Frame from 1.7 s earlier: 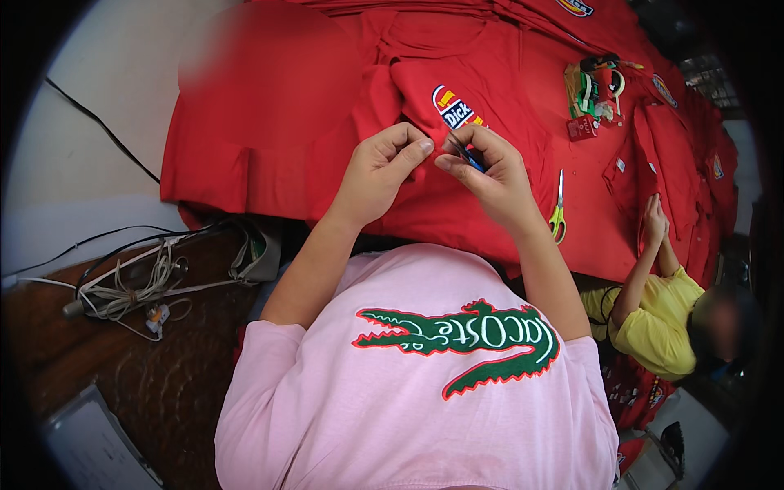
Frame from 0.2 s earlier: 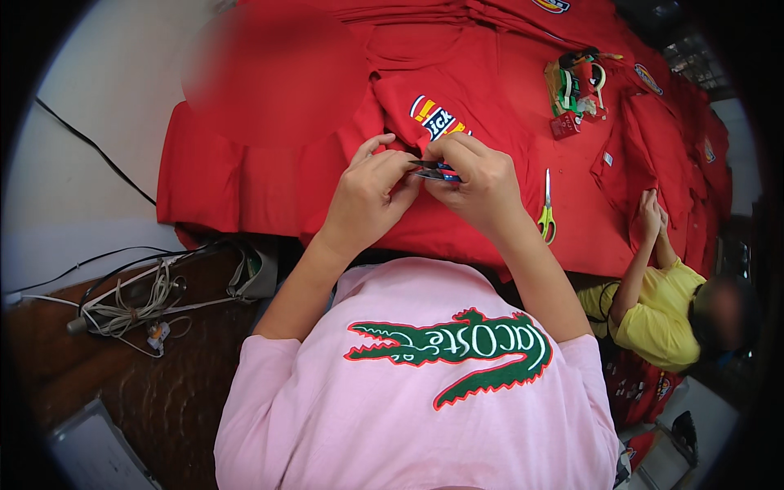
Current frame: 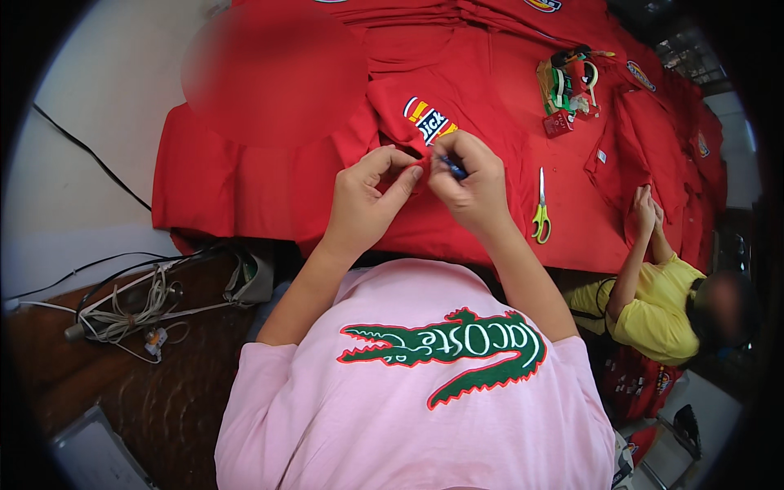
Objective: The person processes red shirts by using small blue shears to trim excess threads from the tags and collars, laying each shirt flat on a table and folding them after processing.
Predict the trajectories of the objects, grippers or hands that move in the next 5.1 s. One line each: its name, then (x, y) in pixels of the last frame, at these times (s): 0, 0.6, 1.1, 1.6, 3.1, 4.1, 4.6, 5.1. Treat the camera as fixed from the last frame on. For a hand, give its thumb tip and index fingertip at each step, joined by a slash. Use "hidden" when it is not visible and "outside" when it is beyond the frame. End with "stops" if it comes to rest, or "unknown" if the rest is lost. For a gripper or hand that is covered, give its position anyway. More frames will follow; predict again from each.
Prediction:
red Dickies tank top: (429, 137) (424, 145) (423, 143) (365, 156) (404, 178) (449, 239) (516, 342) outside
small blue thread shears: (453, 167) (435, 175) (438, 164) (555, 182) hidden (550, 196) stops
left hand: (417, 172)/(414, 168) (405, 166)/(407, 159) (414, 168)/(411, 163) (250, 143)/(238, 137) (314, 206)/(320, 203) unknown
right hand: (434, 167)/(441, 158) (425, 183)/(429, 179) (434, 171)/(435, 170) (544, 182)/(556, 180) (540, 158)/(533, 150) unknown

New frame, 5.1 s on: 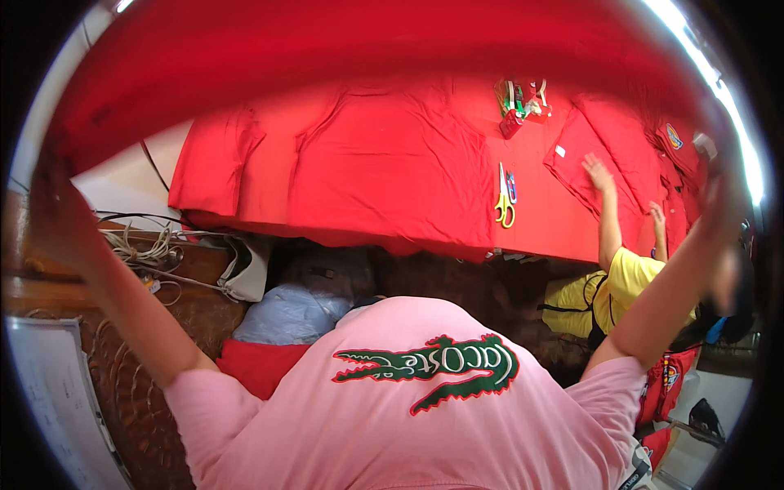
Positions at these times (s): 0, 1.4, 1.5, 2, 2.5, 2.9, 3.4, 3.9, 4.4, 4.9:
red Dickies tank top: (380, 37) (384, 187) (383, 183) (386, 187) (384, 176) (378, 139) (382, 161) (383, 169) (383, 175) (381, 167)
small blue thread shears: (511, 186) (511, 186) (511, 186) (511, 186) (511, 186) (511, 186) (511, 186) (511, 186) (518, 175) (441, 114)
left hand: (85, 171)/(77, 165) (288, 210)/(283, 201) (298, 193)/(292, 177) (315, 171)/(310, 170) (345, 104)/(359, 113) (323, 79)/(341, 84) (330, 83)/(339, 98) (355, 109)/(356, 103) (379, 106)/(380, 101) (383, 92)/(384, 97)
right hand: (686, 139)/(680, 111) (489, 207)/(490, 206) (480, 190)/(481, 187) (468, 147)/(469, 156) (430, 129)/(438, 141) (459, 96)/(459, 99) (461, 99)/(460, 102) (510, 208)/(522, 202) (520, 192)/(524, 192) (444, 129)/(444, 130)

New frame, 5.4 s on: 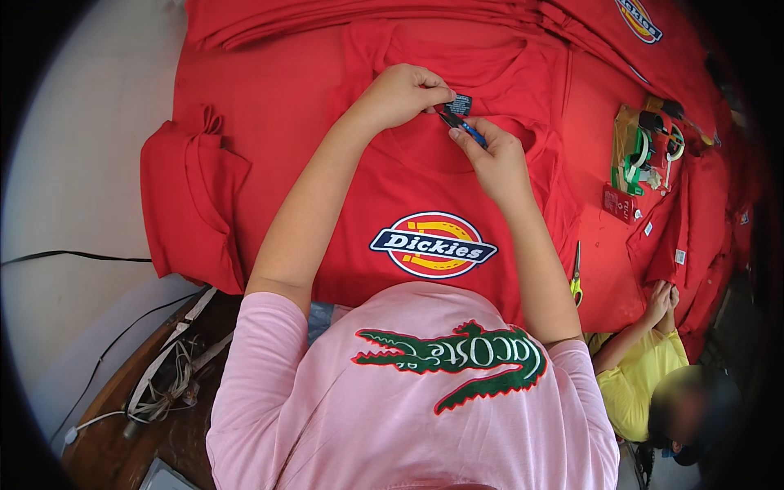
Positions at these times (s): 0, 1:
small blue thread shears: (466, 127) (594, 188)
left hand: (451, 96)/(449, 97) (459, 116)/(462, 111)
right hand: (455, 132)/(461, 130) (581, 185)/(582, 185)

